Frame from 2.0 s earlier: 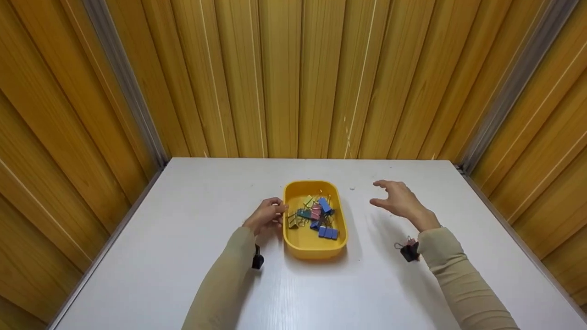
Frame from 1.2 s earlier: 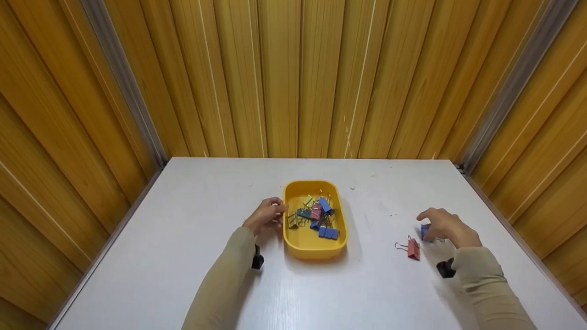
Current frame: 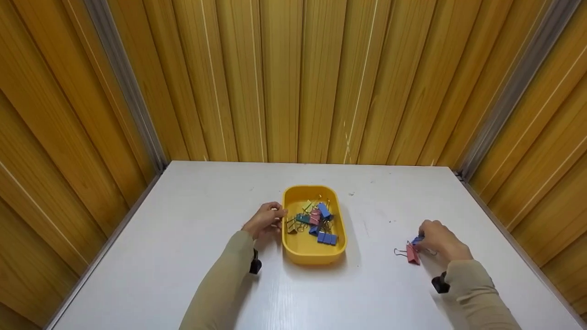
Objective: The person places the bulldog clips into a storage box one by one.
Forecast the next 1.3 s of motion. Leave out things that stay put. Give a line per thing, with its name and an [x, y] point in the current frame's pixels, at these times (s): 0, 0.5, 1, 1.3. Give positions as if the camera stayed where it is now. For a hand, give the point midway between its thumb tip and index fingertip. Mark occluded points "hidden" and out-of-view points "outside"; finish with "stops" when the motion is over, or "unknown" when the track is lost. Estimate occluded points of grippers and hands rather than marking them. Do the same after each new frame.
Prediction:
blue bulldog clip: [417, 240] [407, 225] [389, 205] [377, 199]
right hand: [423, 245] [412, 230] [393, 211] [381, 204]

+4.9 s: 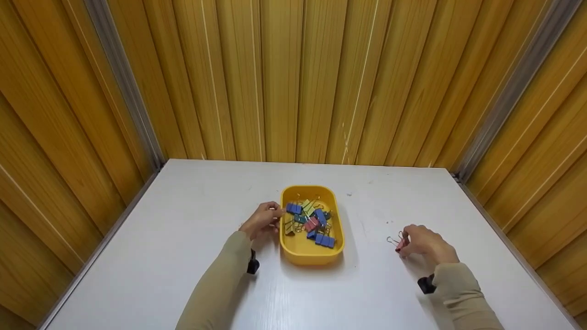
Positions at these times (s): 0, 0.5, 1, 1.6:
pink bulldog clip: [402, 245] [400, 239] [394, 221] [368, 200]
right hand: [408, 252] [403, 241] [394, 224] [368, 202]

